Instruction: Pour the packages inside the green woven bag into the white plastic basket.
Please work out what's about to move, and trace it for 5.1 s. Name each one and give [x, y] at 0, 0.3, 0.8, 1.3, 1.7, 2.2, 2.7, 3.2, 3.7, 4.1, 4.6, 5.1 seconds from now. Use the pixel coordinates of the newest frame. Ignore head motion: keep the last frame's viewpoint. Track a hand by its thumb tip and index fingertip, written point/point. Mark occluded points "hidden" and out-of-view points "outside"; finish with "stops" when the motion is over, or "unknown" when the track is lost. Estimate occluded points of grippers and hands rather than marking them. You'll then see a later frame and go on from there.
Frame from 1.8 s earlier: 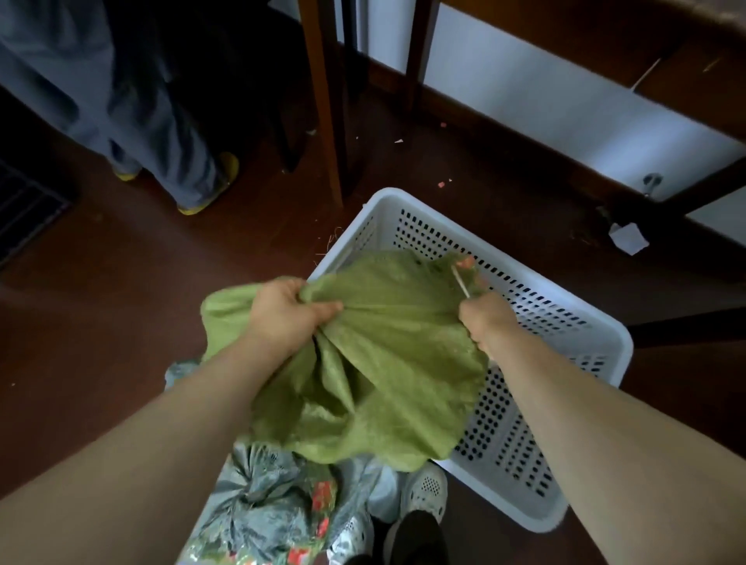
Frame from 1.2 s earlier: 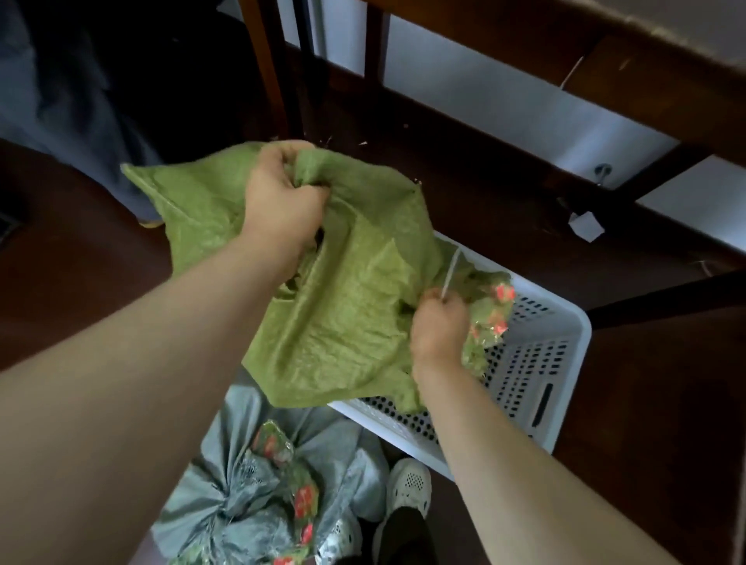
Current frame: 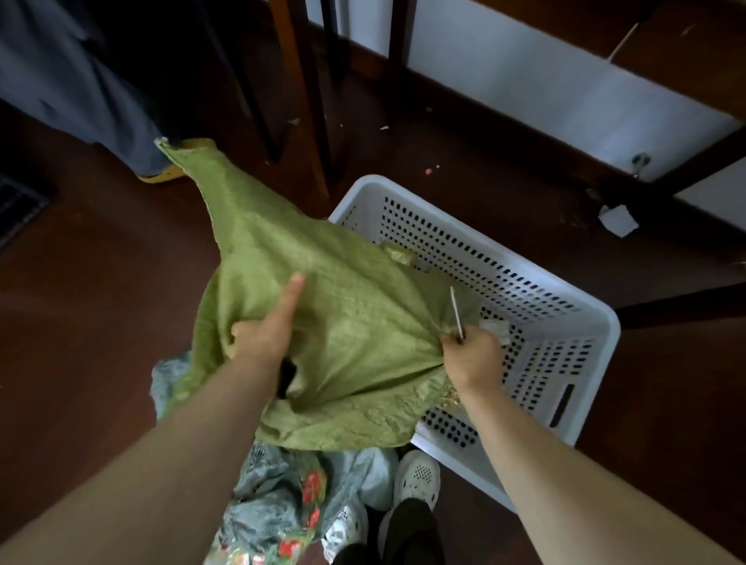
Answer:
green woven bag: [326, 326] [333, 325] [372, 271] [342, 315] [321, 329] [346, 350] [390, 328] [472, 285] [530, 202] [702, 203] [563, 338] [337, 365]
slim metal cutter: [457, 315] [441, 341] [527, 266] [470, 325] [360, 232] [402, 301] [557, 70] outside outside hidden hidden [508, 307]
left hand: [307, 269]/[262, 327] [314, 320]/[293, 328] [356, 188]/[379, 180] [318, 338]/[304, 334] [375, 406]/[372, 395] [349, 265]/[339, 261] [443, 89]/[452, 66] [417, 262]/[344, 248] outside unknown
right hand: [444, 334]/[444, 343] [410, 369]/[427, 366] [475, 280]/[495, 292] [445, 334]/[437, 360] [334, 254]/[344, 258] [381, 330]/[396, 322] [444, 138]/[480, 52] outside/[611, 1] outside unknown

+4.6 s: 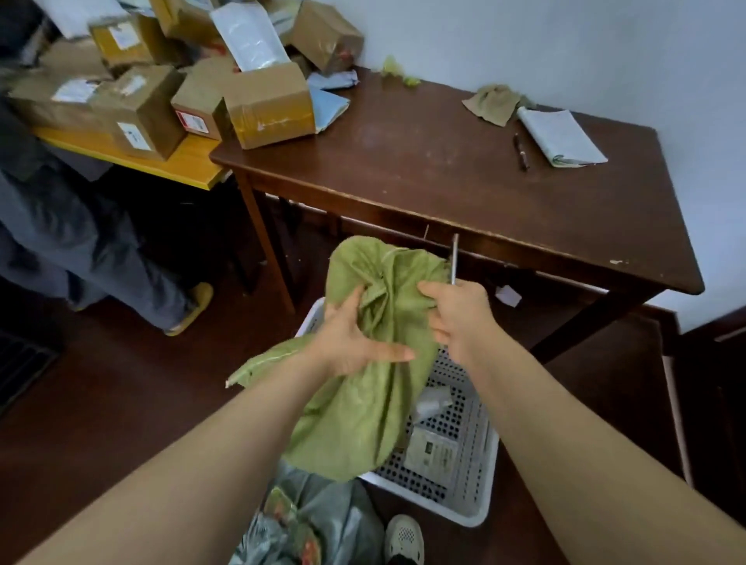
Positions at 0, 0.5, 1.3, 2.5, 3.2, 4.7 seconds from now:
green woven bag: [361, 361] [312, 415] [310, 423] [326, 391] [336, 396] [349, 371]
slim metal cutter: [455, 262] [399, 366] [359, 359] [403, 340] [399, 360] [435, 325]
flat brown cardboard package: hidden hidden [385, 417] [400, 418] stops
left hand: [417, 348]/[375, 296] [241, 446]/[169, 427] [319, 401]/[287, 380] [324, 350]/[311, 348] [333, 394]/[325, 381] [305, 280]/[319, 284]
right hand: [420, 288]/[424, 290] [388, 373]/[379, 385] [358, 376]/[353, 361] [383, 350]/[387, 352] [377, 394]/[388, 390] [411, 329]/[413, 337]

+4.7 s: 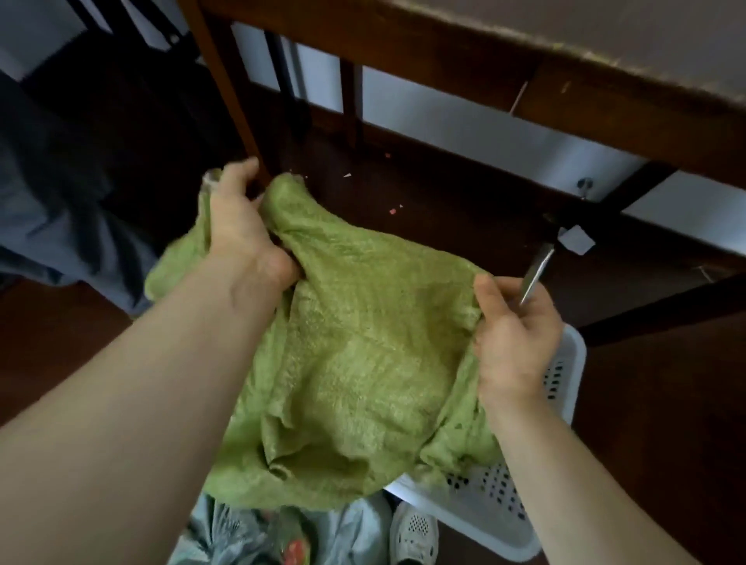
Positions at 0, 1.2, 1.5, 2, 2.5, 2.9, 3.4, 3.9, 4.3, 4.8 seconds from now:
green woven bag: [356, 350] [296, 406] [283, 390] [291, 442] [272, 436] [257, 312] [333, 218] [348, 380] [354, 418] [370, 483]
slim metal cutter: [534, 277] [405, 333] [384, 350] [348, 377] [363, 367] [357, 178] [544, 125] [414, 275] [407, 353] [361, 400]
left hand: [275, 167]/[309, 181] [330, 487]/[320, 507] [291, 369]/[292, 369] [246, 438]/[249, 450] [215, 449]/[214, 460] [339, 330]/[300, 240] [314, 141]/[319, 113] [359, 462]/[372, 433] [330, 453]/[356, 340] [343, 527]/[368, 496]
right hand: [478, 280]/[485, 296] [363, 356]/[371, 352] [291, 416]/[306, 431] [325, 420]/[343, 416] [342, 397]/[341, 398] [311, 221]/[308, 246] [460, 163]/[491, 192] [359, 306]/[380, 298] [377, 405]/[382, 415] [388, 400]/[355, 389]

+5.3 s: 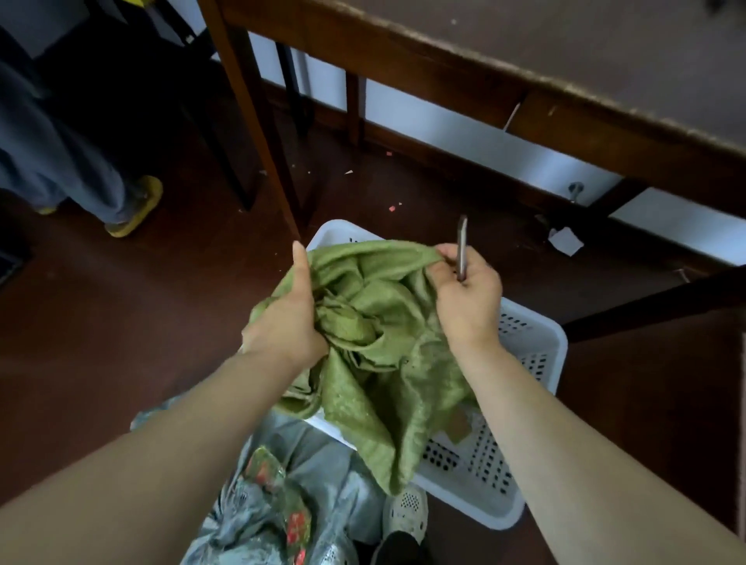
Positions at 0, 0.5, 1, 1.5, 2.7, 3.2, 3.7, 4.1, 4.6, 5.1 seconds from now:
green woven bag: [373, 344] [381, 295] [383, 226] [393, 282] [316, 293] [296, 286] [278, 279] [357, 239] [531, 68] [597, 92]
slim metal cutter: [462, 250] [470, 233] [506, 192] [452, 234] [429, 371] [473, 374] [520, 382] [528, 277] [706, 116] outside
blue flat mailer: hidden hidden hidden hidden hidden [391, 351] [414, 365] [372, 370] stops
pale gray plastic mailer: hidden hidden [440, 374] [491, 374] stops
left hand: [326, 329]/[293, 235] [320, 250]/[306, 232] [325, 184]/[331, 176] [410, 247]/[438, 272] [289, 275]/[300, 262] unknown
right hand: [431, 263]/[428, 258] [462, 229]/[457, 235] [465, 201]/[469, 212] [416, 271]/[417, 269] [395, 365]/[394, 385] [440, 387]/[445, 396] [508, 386]/[502, 404] [526, 294]/[515, 287] [732, 131]/[728, 135] outside

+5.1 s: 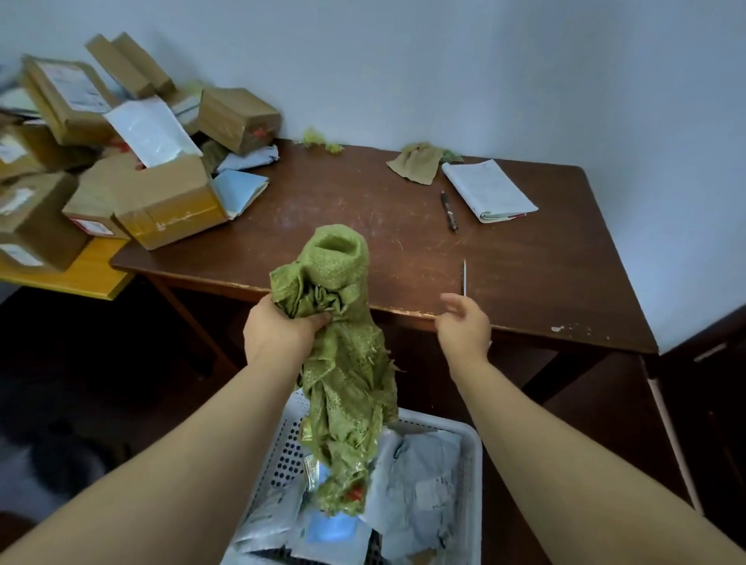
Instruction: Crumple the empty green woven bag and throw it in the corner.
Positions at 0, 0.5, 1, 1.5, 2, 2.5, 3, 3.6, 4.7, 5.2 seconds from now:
green woven bag: [338, 355] [234, 486] outside hidden hidden hidden hidden hidden hidden hidden
left hand: [329, 304]/[300, 301] [262, 401]/[268, 349] [211, 550]/[119, 413] outside/[208, 464] outside unknown
right hand: [443, 320]/[442, 294] [301, 447]/[289, 290] [252, 450]/[350, 331] outside/[183, 542] outside unknown

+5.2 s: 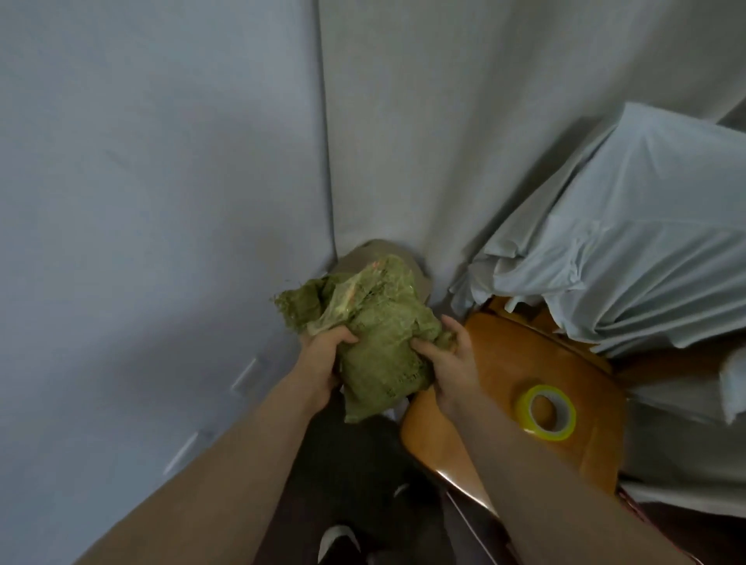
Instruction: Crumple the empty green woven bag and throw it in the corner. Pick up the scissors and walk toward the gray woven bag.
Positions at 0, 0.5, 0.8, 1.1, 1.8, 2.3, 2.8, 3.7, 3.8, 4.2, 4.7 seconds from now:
green woven bag: [373, 332] [393, 240] [388, 245] [387, 248] [313, 549] hidden hidden hidden hidden hidden hidden
left hand: [360, 340]/[353, 319] [388, 253]/[362, 253] [397, 275]/[385, 252] [376, 279]/[364, 264] outside unknown
right hand: [408, 342]/[433, 318] [417, 247]/[435, 230] [392, 280]/[389, 261] [385, 275]/[391, 253] outside unknown

